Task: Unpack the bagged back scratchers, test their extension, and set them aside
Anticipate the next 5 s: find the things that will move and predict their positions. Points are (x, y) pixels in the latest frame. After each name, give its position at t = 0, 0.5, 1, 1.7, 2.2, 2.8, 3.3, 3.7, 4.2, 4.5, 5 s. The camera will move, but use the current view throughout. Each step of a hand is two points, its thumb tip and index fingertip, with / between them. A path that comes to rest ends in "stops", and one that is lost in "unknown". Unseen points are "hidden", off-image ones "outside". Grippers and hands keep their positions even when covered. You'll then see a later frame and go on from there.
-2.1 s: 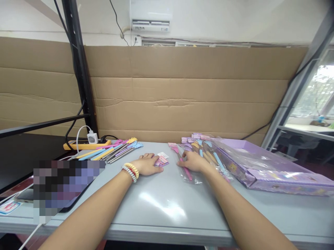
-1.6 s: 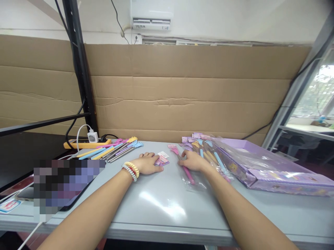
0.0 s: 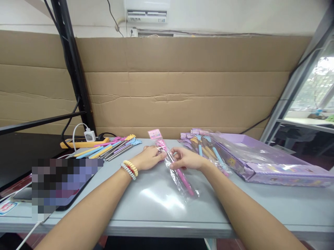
pink back scratcher: (176, 168) (171, 170) (166, 163) (154, 165) (152, 170) (151, 172) (152, 172) (151, 173) stops
clear plastic bag: (175, 169) (170, 172) (166, 165) (154, 168) (153, 172) (152, 173) (152, 174) (151, 175) stops
pink label card: (154, 134) (154, 134) (154, 131) (166, 136) (171, 139) (174, 141) (177, 144) (178, 145) (178, 147) stops
left hand: (168, 153)/(159, 161) (167, 150)/(161, 156) (166, 144)/(160, 149) (167, 149)/(167, 150) (170, 157)/(173, 153) (171, 160)/(173, 157) (171, 161)/(170, 160) (171, 163)/(169, 162) (173, 165)/(170, 166) stops
right hand: (171, 169)/(171, 159) (166, 156)/(171, 161) (168, 166)/(170, 165) (169, 149)/(169, 145) (169, 151)/(172, 142) (173, 148)/(175, 150) (176, 143)/(180, 146) (178, 148)/(178, 144) (183, 149)/(180, 142) (181, 149)/(180, 142) (182, 145)/(181, 142)

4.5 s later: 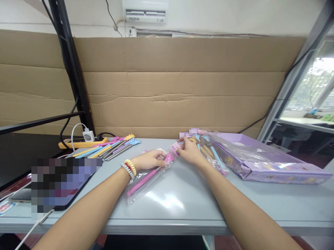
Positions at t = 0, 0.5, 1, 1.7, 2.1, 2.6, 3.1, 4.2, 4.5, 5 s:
left hand: (170, 165)/(168, 165) (170, 165)/(167, 166) (170, 165)/(168, 165) (170, 165)/(169, 164) (170, 165)/(168, 165) (170, 166)/(170, 166) (171, 166)/(168, 166) (172, 165)/(174, 167) (174, 164)/(178, 154) (172, 162)/(175, 152)
right hand: (179, 148)/(178, 142) (181, 145)/(180, 141) (181, 149)/(179, 149) (185, 147)/(180, 146) (181, 148)/(177, 147) (174, 151)/(177, 156) (173, 152)/(174, 159) (175, 141)/(174, 157) (177, 141)/(168, 153) (174, 141)/(172, 148)

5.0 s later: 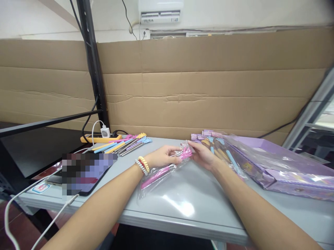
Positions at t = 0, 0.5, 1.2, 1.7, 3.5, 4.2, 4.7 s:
pink back scratcher: (167, 168) (165, 167) (163, 169) (165, 169) (159, 156) (154, 156) (154, 155)
clear plastic bag: (165, 171) (164, 170) (163, 172) (164, 171) (160, 155) (154, 154) (154, 155)
pink label card: (188, 146) (191, 142) (187, 145) (192, 144) (207, 139) (196, 143) (193, 145)
left hand: (185, 162)/(187, 153) (181, 160)/(184, 150) (178, 161)/(181, 152) (179, 161)/(182, 152) (167, 141)/(168, 137) (162, 137)/(160, 139) (162, 138)/(160, 140)
right hand: (187, 142)/(184, 148) (193, 139)/(193, 142) (189, 145)/(190, 149) (193, 144)/(197, 147) (205, 142)/(209, 141) (198, 144)/(199, 143) (195, 145)/(195, 144)

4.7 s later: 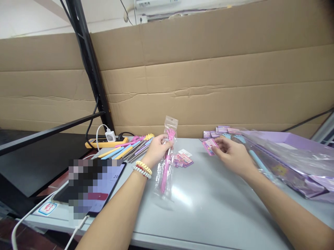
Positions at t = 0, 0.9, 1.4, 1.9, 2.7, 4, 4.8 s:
pink back scratcher: (168, 161) (168, 161) (169, 164) (169, 166) (177, 175) (175, 143) (189, 142)
clear plastic bag: (167, 160) (166, 157) (168, 160) (168, 163) (176, 174) (164, 139) (164, 136)
pink label card: (210, 146) (205, 151) (197, 155) (184, 155) hidden (183, 159) (183, 159)
left hand: (175, 141)/(173, 143) (176, 141)/(174, 142) (179, 144)/(177, 138) (179, 146)/(178, 140) (194, 157)/(192, 153) (165, 131)/(158, 133) (163, 131)/(161, 133)
right hand: (213, 146)/(213, 145) (209, 151)/(205, 147) (203, 160)/(195, 154) (192, 168)/(183, 151) (195, 157)/(192, 140) (195, 158)/(196, 156) (203, 150)/(205, 152)

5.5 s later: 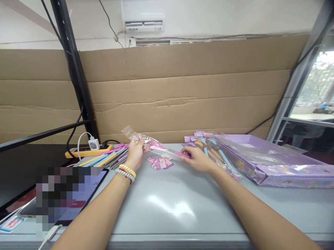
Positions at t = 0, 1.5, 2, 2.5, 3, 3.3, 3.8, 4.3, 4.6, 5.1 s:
pink back scratcher: (171, 151) (188, 166) stops
clear plastic bag: (147, 142) (152, 152) (213, 113) (251, 131) (262, 148) hidden hidden hidden hidden hidden
left hand: (146, 139)/(144, 139) (149, 140)/(144, 139) (158, 146)/(155, 142) (160, 155)/(159, 148) (161, 158)/(161, 153) (161, 159)/(161, 154) (161, 160)/(161, 158) stops
right hand: (182, 157)/(182, 157) (172, 171)/(168, 165) (208, 133)/(208, 126) (238, 133)/(244, 132) (249, 135)/(249, 139) (236, 127)/(236, 124) (182, 162)/(185, 166) (185, 171)/(190, 170) stops

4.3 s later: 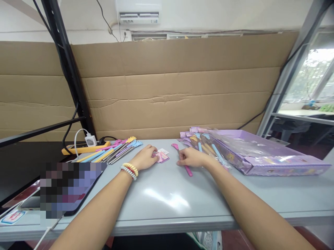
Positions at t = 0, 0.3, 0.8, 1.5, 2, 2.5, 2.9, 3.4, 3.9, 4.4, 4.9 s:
pink back scratcher: (183, 159) (182, 159) (182, 159) (181, 159) (182, 159) (183, 159) (182, 158) (182, 159) (182, 158) (183, 151) (173, 151)
left hand: (158, 156)/(158, 154) (159, 156)/(159, 153) (159, 156)/(159, 153) (161, 157)/(159, 156) (161, 158)/(159, 155) (161, 156)/(160, 153) (161, 156)/(160, 152) (163, 157)/(160, 156) (160, 156)/(158, 155) (162, 161)/(160, 155) (158, 145)/(157, 144)
right hand: (180, 164)/(184, 163) (179, 164)/(184, 163) (179, 165)/(184, 164) (179, 165)/(183, 164) (179, 164)/(182, 163) (180, 164)/(182, 162) (180, 163)/(183, 161) (180, 164)/(180, 161) (181, 163)/(181, 160) (183, 155)/(179, 150) (171, 153)/(176, 159)

